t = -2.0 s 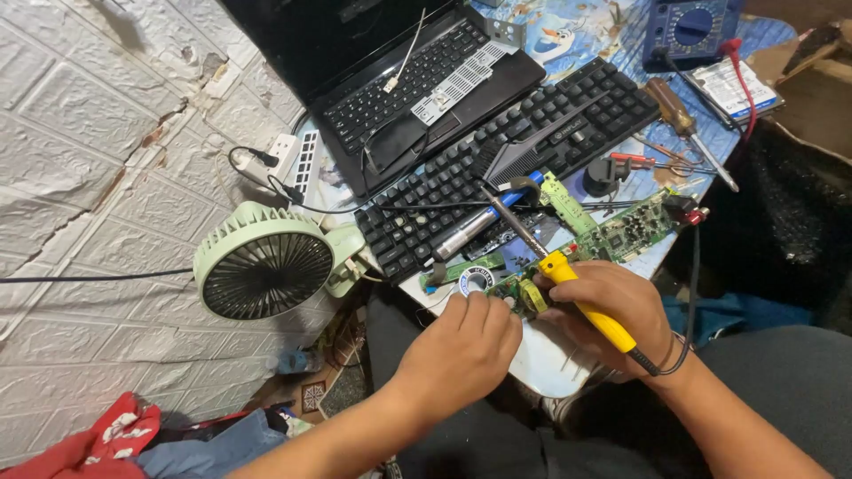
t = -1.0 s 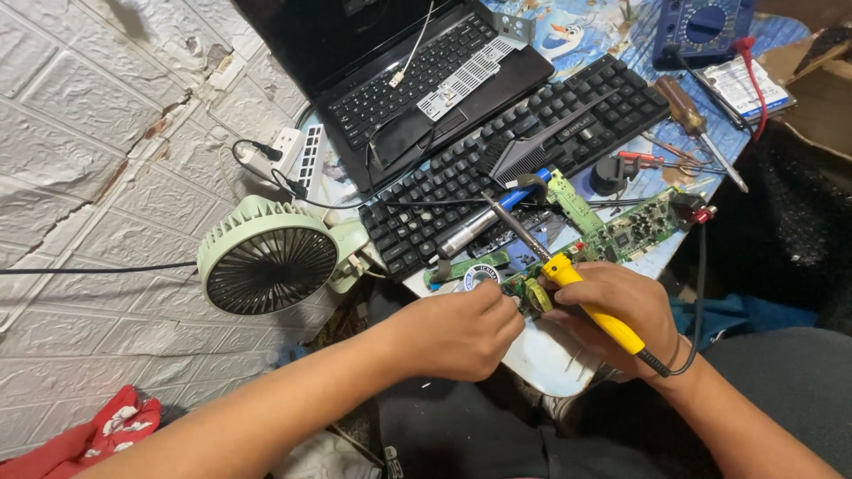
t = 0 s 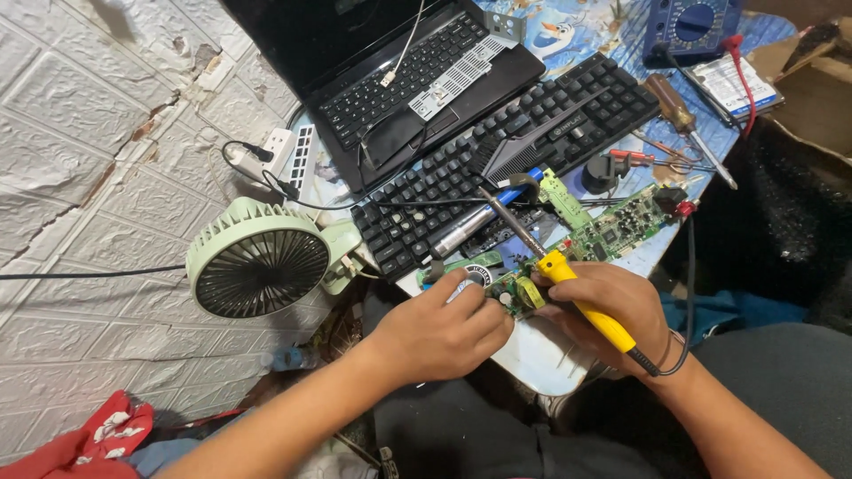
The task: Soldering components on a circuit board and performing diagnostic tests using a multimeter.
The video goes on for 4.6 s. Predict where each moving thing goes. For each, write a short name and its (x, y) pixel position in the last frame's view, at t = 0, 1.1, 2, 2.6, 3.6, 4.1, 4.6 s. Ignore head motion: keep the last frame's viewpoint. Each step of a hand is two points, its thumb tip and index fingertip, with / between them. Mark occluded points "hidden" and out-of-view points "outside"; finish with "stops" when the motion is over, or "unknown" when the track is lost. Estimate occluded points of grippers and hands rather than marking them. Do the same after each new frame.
yellow-handled soldering iron: (563, 274) (617, 296) (621, 329) (619, 331) (614, 329) (614, 331) (625, 322)
long green circuit board: (591, 247) (582, 277) stops
left hand: (506, 326)/(495, 322) (476, 340)/(482, 323) (464, 321)/(477, 300) (475, 331)/(486, 298) (474, 325)/(487, 294) (472, 324)/(486, 294) (455, 320)/(464, 297)
right hand: (546, 315)/(550, 290) (651, 341)/(627, 305) (659, 334)/(618, 315) (654, 335)/(615, 317) (647, 343)/(610, 327) (645, 354)/(612, 340) (666, 327)/(629, 316)

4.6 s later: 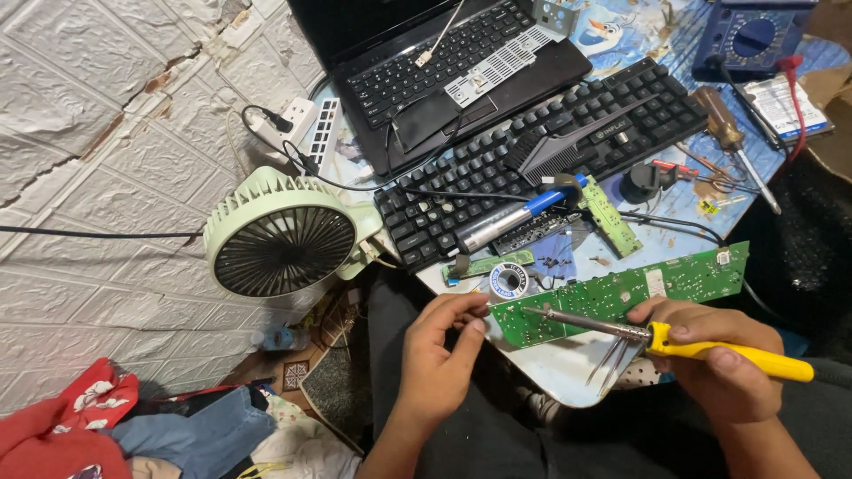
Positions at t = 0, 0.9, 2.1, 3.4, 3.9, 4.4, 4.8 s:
yellow-handled soldering iron: (668, 341) (683, 325) (678, 327) (661, 323) (655, 325) stops
blue and silver desoldering pump: (516, 217) (536, 205) (432, 340) (422, 276) (435, 271) stops
left hand: (478, 320)/(489, 297) (544, 233)/(531, 196) (420, 360)/(447, 361) (446, 290)/(435, 245) (461, 282)/(449, 247) (463, 281)/(452, 248) (464, 288)/(454, 250)
right hand: (714, 351)/(673, 335) (700, 347)/(695, 327) (707, 343)/(686, 319) (673, 333)/(666, 311) (665, 337)/(659, 313) stops

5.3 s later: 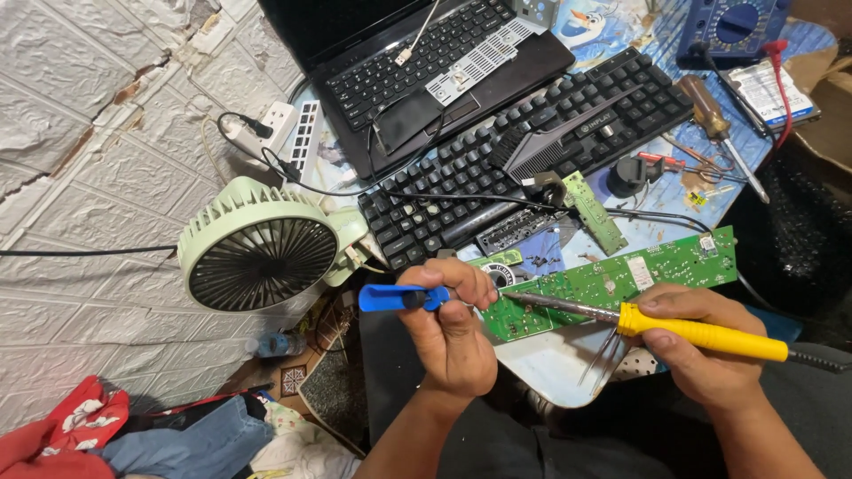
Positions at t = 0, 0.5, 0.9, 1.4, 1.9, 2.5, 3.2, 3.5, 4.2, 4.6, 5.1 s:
yellow-handled soldering iron: (643, 322) (667, 319) (646, 317) (647, 319) (643, 320) (644, 321) (665, 316) (663, 324) (646, 325) (646, 326) (640, 324)
blue and silver desoldering pump: (423, 297) (358, 358) (398, 367) (394, 352) (418, 312) (431, 311) (384, 333) (338, 369) (390, 333) (388, 362) (385, 350)
left hand: (448, 305)/(445, 280) (326, 420)/(412, 350) (380, 406)/(428, 377) (394, 358)/(424, 331) (446, 325)/(440, 293) (457, 320)/(456, 302) (394, 367)/(398, 315) (330, 395)/(385, 366) (398, 352)/(428, 315) (379, 369)/(428, 356) (414, 367)/(399, 299)
right hand: (651, 333)/(647, 311) (684, 330)/(673, 305) (658, 329)/(650, 307) (658, 330)/(650, 306) (655, 331)/(647, 306) (654, 334)/(646, 309) (680, 328)/(671, 303) (677, 333)/(666, 308) (659, 335)/(650, 309) (659, 335)/(649, 312) (652, 337)/(644, 312)

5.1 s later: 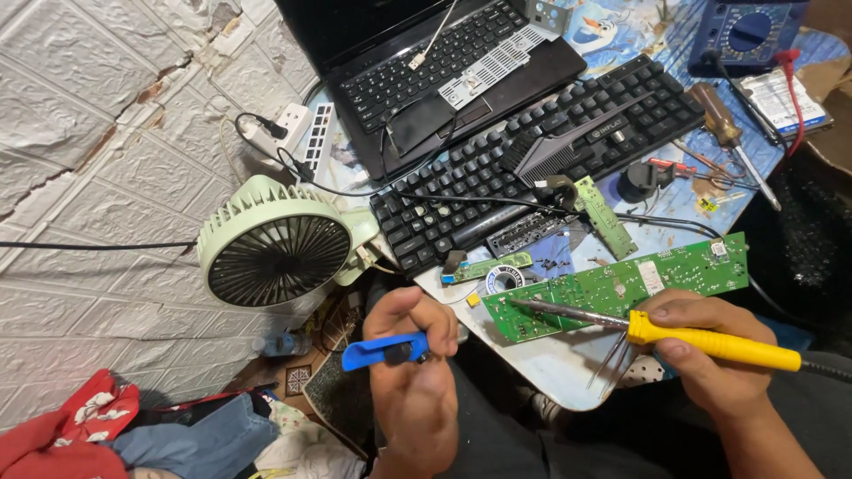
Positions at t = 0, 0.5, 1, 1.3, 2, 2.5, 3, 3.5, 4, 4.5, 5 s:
blue and silver desoldering pump: (402, 347) (420, 313) (428, 309) (433, 312) (437, 308) (423, 326) (380, 365) (404, 355) (416, 311) (441, 299) (444, 301)
left hand: (431, 364)/(415, 297) (450, 325)/(429, 283) (452, 321)/(443, 284) (456, 323)/(448, 286) (460, 319)/(454, 287) (447, 351)/(436, 306) (370, 374)/(421, 367) (414, 359)/(430, 324) (446, 324)/(427, 278) (468, 312)/(459, 272) (464, 311)/(461, 276)

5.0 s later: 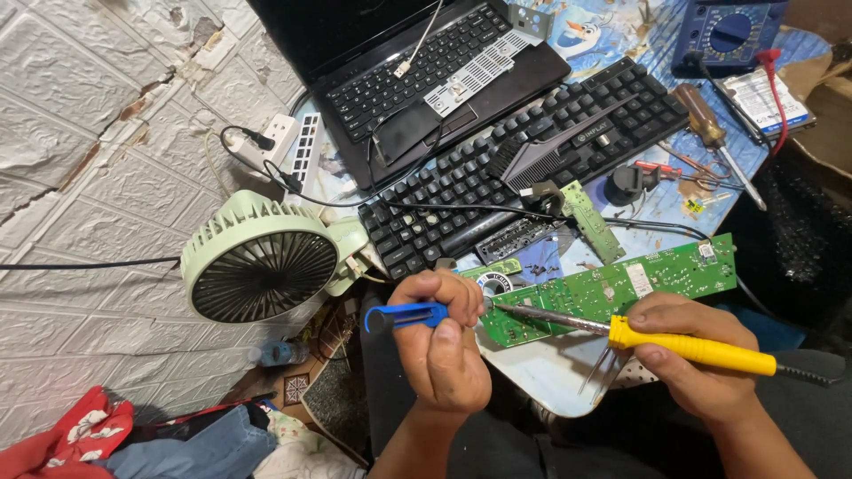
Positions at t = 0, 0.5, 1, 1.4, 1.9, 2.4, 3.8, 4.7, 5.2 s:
yellow-handled soldering iron: (634, 335) (655, 337) (644, 338) (630, 337) (629, 337) (627, 340) (648, 339) (631, 339) (626, 340)
blue and silver desoldering pump: (425, 314) (366, 349) (399, 357) (403, 344) (405, 324) (411, 312) (356, 345) (413, 344) (410, 325)
left hand: (445, 324)/(441, 288) (340, 385)/(392, 334) (406, 359)/(448, 354) (422, 372)/(408, 288) (436, 335)/(412, 278) (440, 322)/(420, 271) (341, 385)/(395, 348) (443, 351)/(414, 284) (439, 334)/(401, 271)
right hand: (642, 350)/(637, 325) (666, 346)/(655, 320) (657, 347)/(646, 323) (640, 350)/(634, 324) (637, 349)/(631, 323) (633, 356)/(625, 328) (659, 350)/(648, 327) (640, 351)/(633, 325) (633, 356)/(626, 330)

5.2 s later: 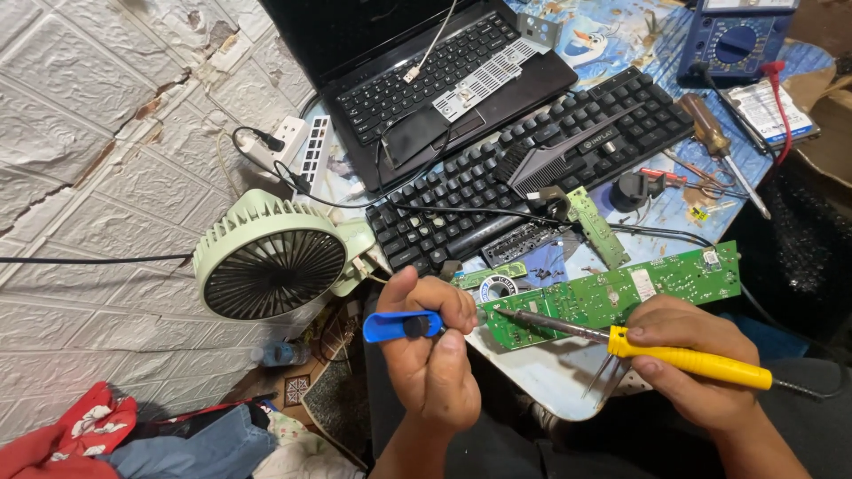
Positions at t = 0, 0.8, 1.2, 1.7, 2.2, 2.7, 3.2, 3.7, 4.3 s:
yellow-handled soldering iron: (631, 345) (632, 345) (633, 344) (658, 346) (646, 346) (636, 344) (637, 345) (637, 345) (650, 346)
blue and silver desoldering pump: (419, 325) (429, 315) (422, 314) (387, 333) (410, 354) (415, 321) (430, 310) (433, 302) (359, 340)
left hand: (447, 334)/(411, 272) (456, 323)/(426, 264) (446, 325)/(427, 277) (350, 363)/(413, 323) (418, 359)/(440, 301) (450, 331)/(418, 273) (459, 319)/(440, 262) (460, 313)/(445, 260) (327, 384)/(387, 324)
right hand: (638, 361)/(631, 336) (639, 362)/(631, 337) (641, 362)/(633, 336) (670, 356)/(659, 333) (654, 357)/(647, 331) (643, 357)/(636, 334) (642, 360)/(635, 337) (644, 360)/(637, 336) (659, 358)/(652, 333)

